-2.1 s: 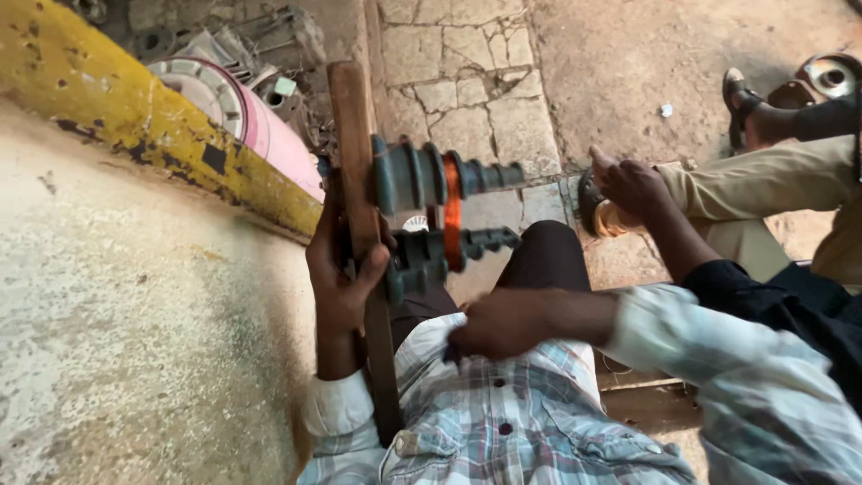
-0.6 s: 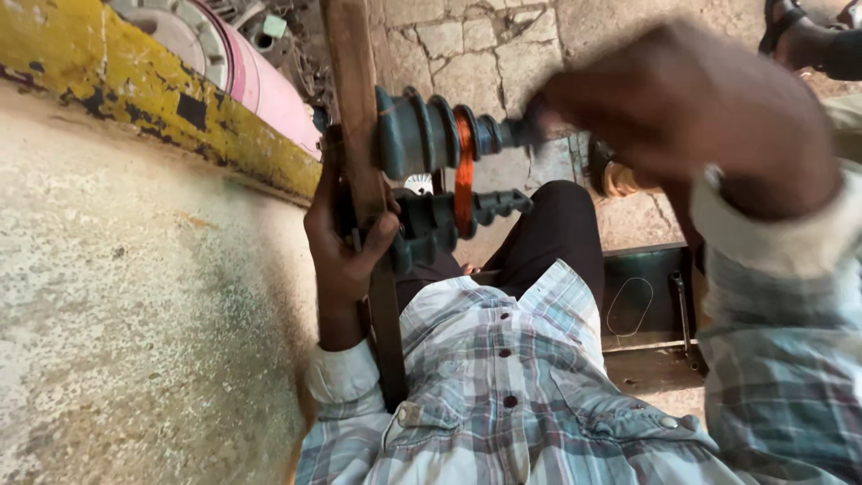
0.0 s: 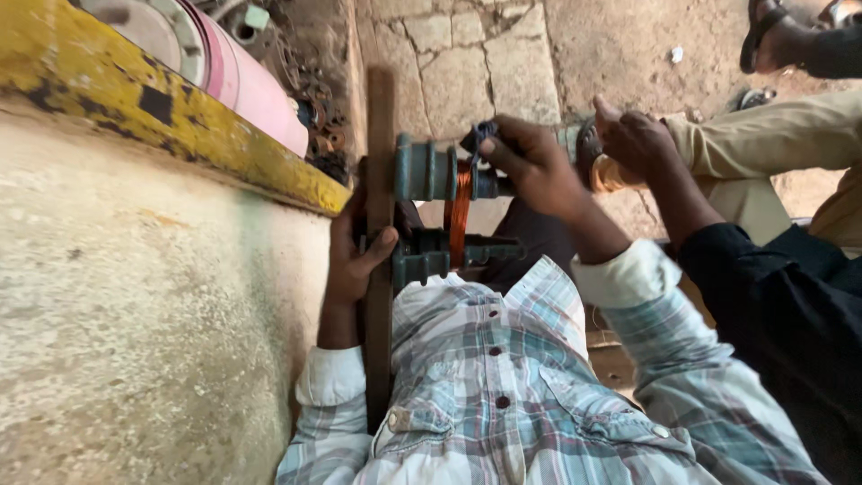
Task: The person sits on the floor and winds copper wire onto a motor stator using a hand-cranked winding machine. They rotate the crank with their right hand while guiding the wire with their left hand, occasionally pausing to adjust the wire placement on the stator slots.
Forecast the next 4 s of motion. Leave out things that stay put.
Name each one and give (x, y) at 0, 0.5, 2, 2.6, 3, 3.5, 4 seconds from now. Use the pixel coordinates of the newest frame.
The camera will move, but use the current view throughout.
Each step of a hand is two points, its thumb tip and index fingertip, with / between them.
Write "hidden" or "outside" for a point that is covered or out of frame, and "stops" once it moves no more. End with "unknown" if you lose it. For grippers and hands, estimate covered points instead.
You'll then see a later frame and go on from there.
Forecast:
wooden coil winding jig with stepped cones and copper coil: (420, 216) (423, 253) (435, 268) stops
small dark blue cloth: (477, 137) (463, 196) (497, 204) (481, 188) hidden hidden hidden
left hand: (394, 233)/(378, 177) (415, 252)/(368, 204) (455, 205)/(448, 201) stops
right hand: (486, 147)/(480, 155) (467, 199)/(465, 209) (480, 213)/(481, 211) (465, 197)/(466, 186) (496, 176)/(490, 171) (477, 181)/(471, 178) (478, 177)/(478, 183)

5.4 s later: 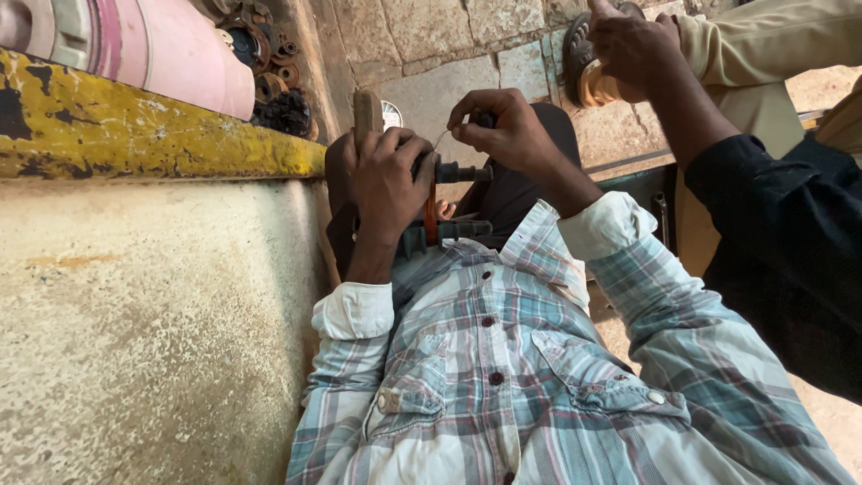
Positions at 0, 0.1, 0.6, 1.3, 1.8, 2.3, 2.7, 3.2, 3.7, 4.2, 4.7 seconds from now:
small dark blue cloth: (481, 120) (481, 120) (472, 127) (500, 154) (509, 130) (518, 107) (525, 89) (506, 94) (519, 94) (510, 97) (492, 87)
right hand: (455, 130)/(452, 128) (456, 131)/(454, 129) (446, 132)/(451, 123) (481, 174)/(469, 162) (451, 160)/(462, 174) (468, 83)/(476, 90) (554, 41)/(519, 58) (525, 83)/(507, 74) (524, 91)/(520, 74) (517, 93)/(502, 88) (487, 91)/(503, 80)

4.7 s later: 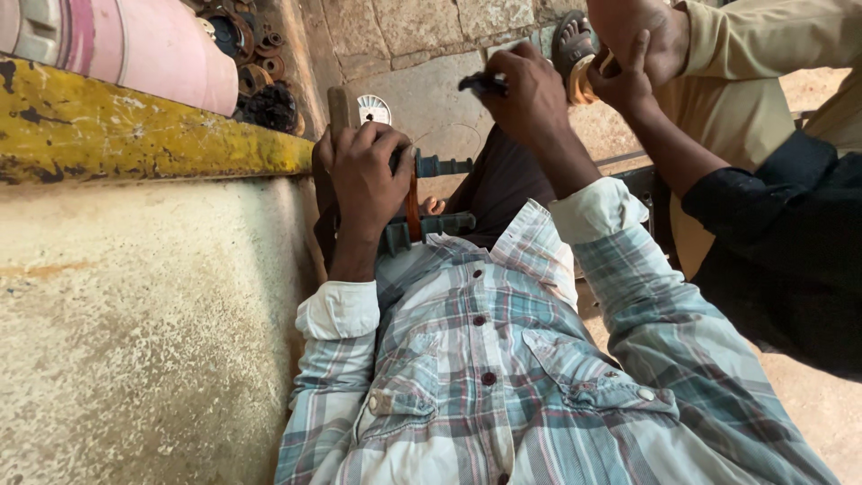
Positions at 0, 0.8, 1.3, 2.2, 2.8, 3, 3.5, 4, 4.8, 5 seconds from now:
wooden coil winding jig with stepped cones and copper coil: (405, 221) (404, 222) (403, 220) (389, 203) (384, 214) (383, 185) (427, 182) (411, 164) (394, 174) (398, 174)
small dark blue cloth: (482, 85) (430, 152) (426, 147) (419, 148) (427, 144) (443, 92) (507, 87) (537, 59) (480, 16) (468, 7)
left hand: (412, 150)/(406, 147) (408, 153)/(402, 141) (407, 146)/(397, 144) (353, 194)/(312, 170) (348, 216)/(354, 221) (338, 194)/(343, 218) (389, 211)/(372, 160) (382, 198)/(351, 138) (368, 224)/(332, 149) (373, 219)/(337, 147)
right hand: (477, 90)/(494, 78) (431, 134)/(438, 132) (425, 140)/(432, 127) (424, 142)/(426, 134) (432, 133)/(438, 126) (448, 76)/(458, 72) (517, 74)/(522, 66) (561, 44)/(552, 48) (429, 69)/(414, 62) outside

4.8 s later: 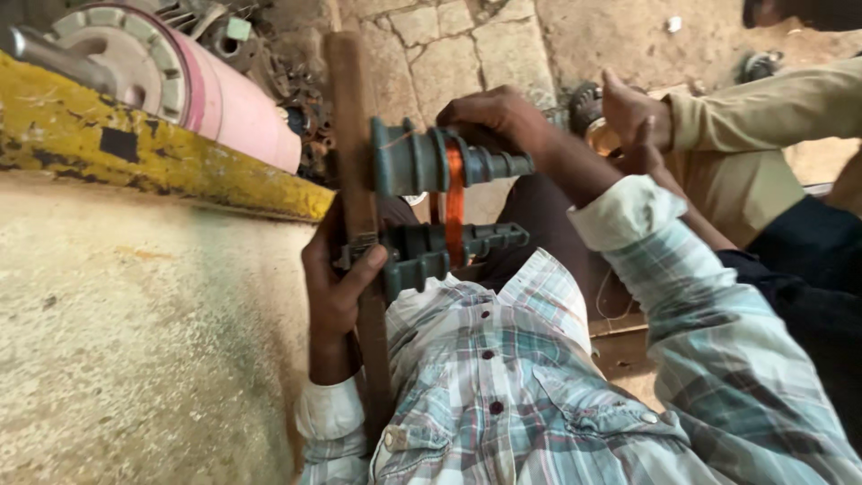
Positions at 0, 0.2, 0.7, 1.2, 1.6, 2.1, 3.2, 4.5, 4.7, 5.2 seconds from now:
wooden coil winding jig with stepped cones and copper coil: (407, 210) (411, 212) (367, 185) (408, 214) (348, 204) (363, 210) (358, 188) (350, 197) stops
small dark blue cloth: (480, 93) (472, 88) (447, 318) (438, 51) (431, 267) (447, 260) (437, 255) stops
left hand: (382, 248)/(360, 191) (388, 246)/(365, 192) (344, 222)/(323, 178) (381, 260)/(349, 190) (312, 253)/(314, 213) (311, 269)/(310, 239) (295, 240)/(322, 199) (285, 247)/(316, 203) (287, 247)/(321, 213) (284, 250)/(320, 217)
right hand: (440, 132)/(428, 128) (489, 73)/(484, 71) (458, 318)/(452, 311) (443, 39)/(431, 47) (448, 257)/(443, 246) (443, 253)/(431, 245) (446, 255)/(442, 184) (438, 250)/(444, 212) (437, 245)/(439, 183) (435, 242)/(429, 231)

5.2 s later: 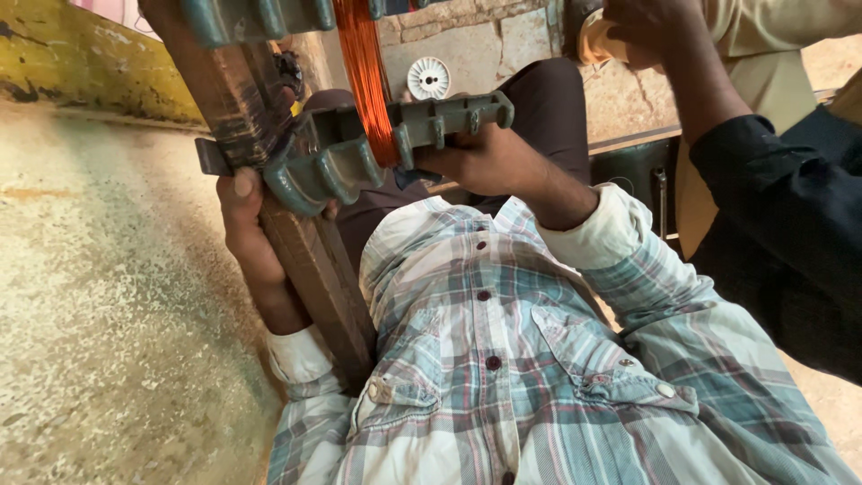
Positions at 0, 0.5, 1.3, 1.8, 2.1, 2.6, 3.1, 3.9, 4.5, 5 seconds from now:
wooden coil winding jig with stepped cones and copper coil: (310, 105) (309, 75) (296, 59) (375, 77) (273, 51) (292, 49) (333, 56) (332, 56) (336, 60) (319, 60)
small dark blue cloth: (415, 172) (393, 216) hidden hidden (497, 273) (420, 228) (437, 189) (498, 49) (488, 14) (504, 221)
left hand: (232, 175)/(275, 130) (275, 155)/(283, 125) (273, 165)/(239, 90) (331, 171)/(297, 91) (259, 136)/(251, 91) (270, 144)/(253, 84) (298, 155)/(263, 82) (303, 143)/(287, 92) (306, 146)/(280, 85) (295, 143)/(283, 101)
right hand: (420, 161)/(412, 148) (405, 215)/(404, 216) outside outside (600, 29)/(600, 20) (594, 0)/outside outside (565, 47)/(582, 44) (555, 34)/(558, 24) (552, 222)/(569, 212)

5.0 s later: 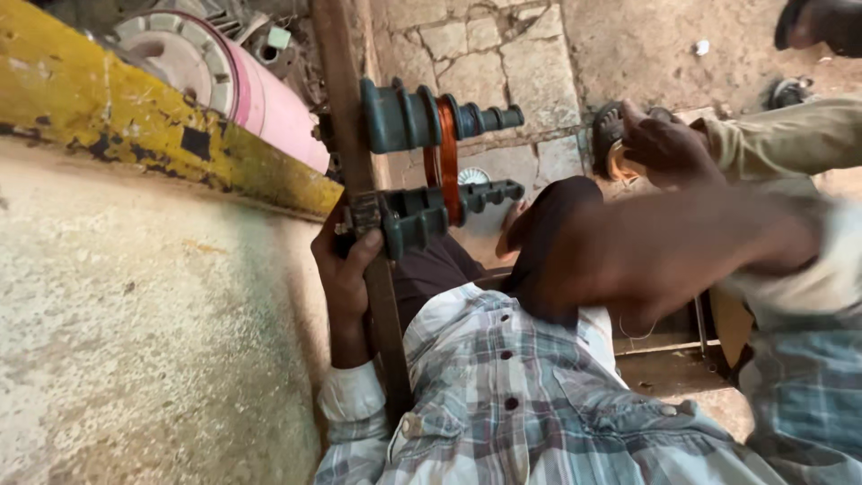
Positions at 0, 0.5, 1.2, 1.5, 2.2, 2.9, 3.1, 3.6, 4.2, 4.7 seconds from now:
wooden coil winding jig with stepped cones and copper coil: (401, 175) (396, 173) (415, 163) (443, 179) (408, 187) (420, 206) (424, 205) (434, 210) (436, 213) (430, 192)
small dark blue cloth: (541, 304) (514, 327) (522, 218) (497, 36) hidden hidden hidden hidden hidden hidden
left hand: (376, 233)/(369, 202) (370, 225)/(368, 200) (386, 218)/(384, 196) (408, 236)/(396, 183) (377, 216)/(376, 195) (383, 228)/(395, 215) (364, 184)/(383, 174) (379, 173)/(368, 143) (441, 157)/(429, 133) (471, 240)/(466, 233)
right hand: (583, 308)/(599, 301) (627, 167)/(611, 159) (570, 204)/(561, 219) (507, 45)/(494, 38) (473, 221)/(458, 198) (488, 222)/(483, 246) (481, 218)/(476, 228) (489, 233)/(493, 251) (483, 234)/(489, 256) (478, 237)/(475, 257)

